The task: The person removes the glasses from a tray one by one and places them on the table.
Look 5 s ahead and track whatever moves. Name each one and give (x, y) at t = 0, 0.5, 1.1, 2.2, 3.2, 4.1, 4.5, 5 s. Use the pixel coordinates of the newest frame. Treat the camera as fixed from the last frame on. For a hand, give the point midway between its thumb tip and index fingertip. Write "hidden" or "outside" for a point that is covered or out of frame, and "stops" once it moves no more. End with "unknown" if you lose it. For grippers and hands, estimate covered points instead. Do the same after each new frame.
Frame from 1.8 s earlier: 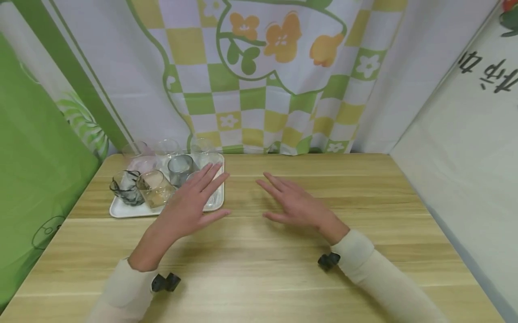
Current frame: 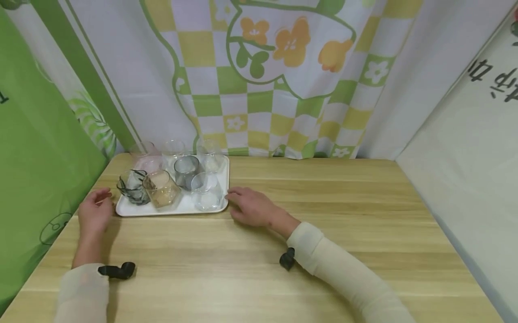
clear faceted glass: (206, 191) (206, 191) (206, 191) (206, 191) (212, 191) (222, 184) (246, 179) (296, 178)
left hand: (114, 193) (126, 195) (129, 195) (134, 194) stops
right hand: (233, 203) (233, 204) (235, 211) (230, 191) (210, 190) (221, 181) (246, 174) (296, 168)

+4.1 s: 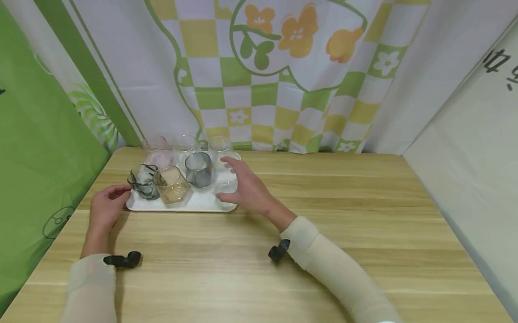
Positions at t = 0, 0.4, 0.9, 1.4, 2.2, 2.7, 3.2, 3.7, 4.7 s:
clear faceted glass: (226, 180) (250, 175) (301, 174) (334, 170) (348, 168) stops
right hand: (224, 177) (250, 170) (301, 164) (335, 160) (350, 157) (353, 154) (320, 153) (275, 162) (230, 157)

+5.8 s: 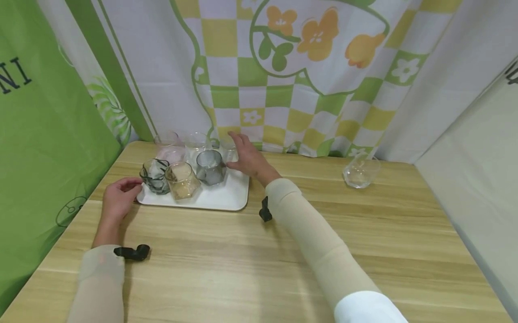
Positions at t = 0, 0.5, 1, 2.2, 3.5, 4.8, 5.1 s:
clear faceted glass: (231, 151) (232, 151) (236, 149) (280, 153) (327, 166) (332, 167) (332, 167)
right hand: (232, 148) (233, 150) (236, 146) (281, 148) (326, 161) (333, 162) (333, 161)

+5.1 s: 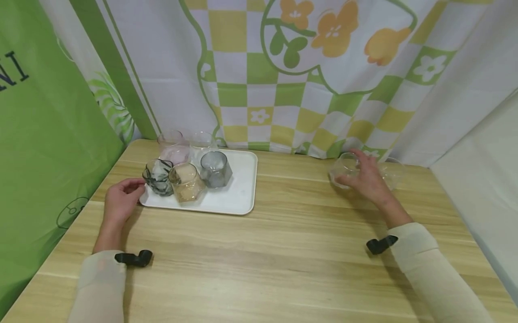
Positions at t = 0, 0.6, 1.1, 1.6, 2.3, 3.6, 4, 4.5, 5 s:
right hand: (345, 164) (346, 158) (310, 167) (272, 176) (235, 172) (219, 165) (219, 165) (220, 165) (224, 164)

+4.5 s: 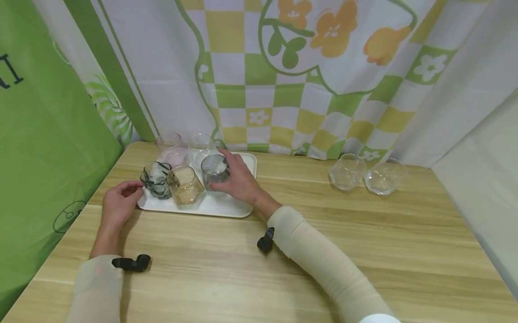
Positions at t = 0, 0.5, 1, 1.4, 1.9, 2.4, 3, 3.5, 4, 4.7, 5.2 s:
smoky gray faceted glass: (215, 171) (220, 168) (231, 170) (248, 173) (274, 174) (296, 173) (312, 172) stops
right hand: (219, 167) (223, 166) (234, 167) (252, 170) (276, 170) (298, 169) (315, 166) (317, 166) (319, 164) (315, 164) (310, 162)

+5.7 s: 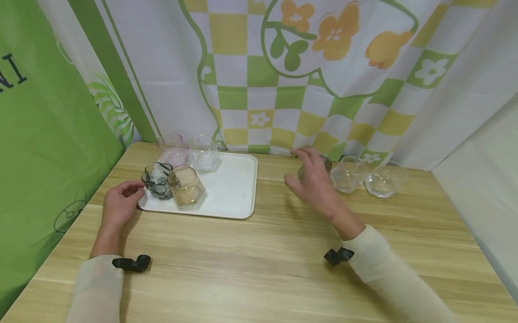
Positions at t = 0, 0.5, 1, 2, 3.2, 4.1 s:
amber faceted glass: (187, 187) (187, 187) (187, 187) (186, 187) (194, 185) (244, 175)
right hand: (292, 164) (257, 175) (222, 181) (188, 176) (196, 178) (246, 166)

